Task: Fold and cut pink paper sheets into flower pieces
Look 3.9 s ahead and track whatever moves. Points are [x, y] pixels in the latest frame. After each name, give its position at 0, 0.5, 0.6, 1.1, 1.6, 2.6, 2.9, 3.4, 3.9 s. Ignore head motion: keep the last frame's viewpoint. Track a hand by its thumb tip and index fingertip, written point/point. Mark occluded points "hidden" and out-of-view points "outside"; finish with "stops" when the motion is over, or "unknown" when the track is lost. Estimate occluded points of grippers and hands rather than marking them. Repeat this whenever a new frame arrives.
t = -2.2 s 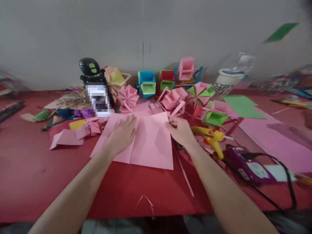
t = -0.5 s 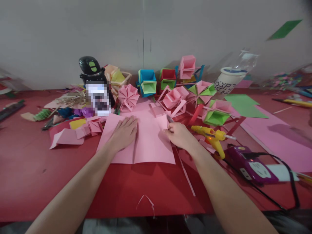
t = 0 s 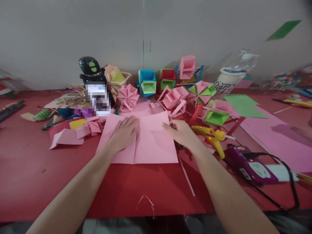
pink paper half-sheet: [155, 138] [154, 138] [153, 138] [154, 137] [154, 134] [156, 127] stops
pink paper half-sheet: [118, 139] [118, 138] [118, 138] [119, 138] [119, 136] [122, 130] stops
right hand: [163, 125]/[170, 132] [165, 130]/[172, 135] [165, 132]/[173, 136] [162, 130]/[173, 136] [165, 125]/[174, 132] [164, 124]/[174, 130] [165, 128]/[175, 132] [166, 130]/[175, 134] [160, 128]/[173, 134]

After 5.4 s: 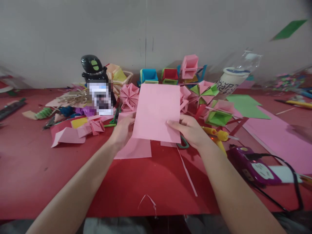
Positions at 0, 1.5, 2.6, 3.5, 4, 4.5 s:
pink paper half-sheet: [157, 113] [149, 137] [158, 139] [151, 132] [156, 132] [157, 131]
right hand: [167, 122]/[165, 120] [151, 145]/[143, 128] unknown

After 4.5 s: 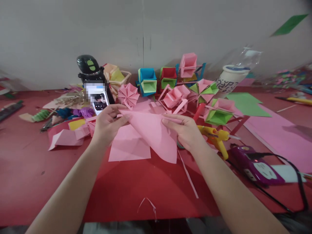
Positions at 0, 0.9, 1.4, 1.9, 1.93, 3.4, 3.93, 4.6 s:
left hand: [131, 116]/[126, 108] [130, 116]/[126, 113] [128, 116]/[125, 113] [128, 116]/[124, 114] [128, 116]/[124, 114] [125, 113]/[121, 108] stops

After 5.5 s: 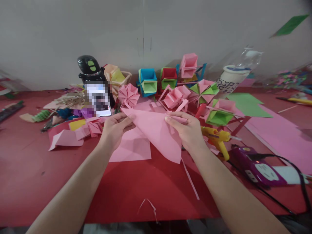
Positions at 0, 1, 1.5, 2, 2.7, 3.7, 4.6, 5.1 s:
left hand: [135, 116]/[133, 119] [124, 112]/[126, 115] [123, 112]/[122, 115] [123, 111]/[122, 116] [135, 114]/[134, 118] [135, 114]/[135, 120] [142, 118]/[141, 123] [146, 122]/[144, 123]

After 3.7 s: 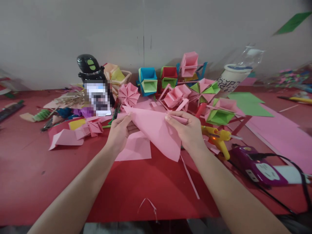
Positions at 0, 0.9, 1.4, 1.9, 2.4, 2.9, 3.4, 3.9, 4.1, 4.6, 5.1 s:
left hand: [135, 113]/[135, 119] [142, 118]/[141, 122] [146, 122]/[145, 122] [149, 125]/[147, 125] [151, 128]/[149, 127] [155, 132]/[151, 130] [156, 134]/[154, 131] [159, 138]/[155, 139] [159, 137]/[155, 138] [154, 127]/[151, 134] [149, 123]/[147, 129]
right hand: [166, 117]/[167, 114] [168, 115]/[170, 113] [169, 115]/[170, 113] [170, 114]/[172, 112] [171, 113]/[173, 111] [172, 113]/[175, 110] [171, 113]/[173, 111] [174, 112]/[177, 110] [174, 112]/[176, 110] [172, 113]/[174, 111] [170, 114]/[171, 112]

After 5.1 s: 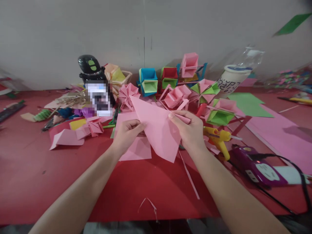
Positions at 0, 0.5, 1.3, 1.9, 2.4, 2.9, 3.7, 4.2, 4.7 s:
pink paper half-sheet: [159, 128] [157, 130] [146, 148] [145, 166] [143, 170] [151, 154] [155, 136] [154, 135] [154, 141]
left hand: [149, 123]/[148, 129] [145, 119]/[140, 128] [144, 122]/[140, 131] [155, 136]/[149, 144] [153, 135]/[148, 143] [153, 133]/[144, 143] [141, 130]/[139, 135] [139, 130]/[136, 134] [149, 131]/[146, 136]
right hand: [170, 115]/[171, 113] [168, 116]/[169, 114] [159, 124]/[159, 120] [151, 131]/[158, 136] [155, 126]/[161, 134] [171, 112]/[174, 124] [184, 106]/[182, 116] [184, 106]/[181, 109] [159, 124]/[160, 124]

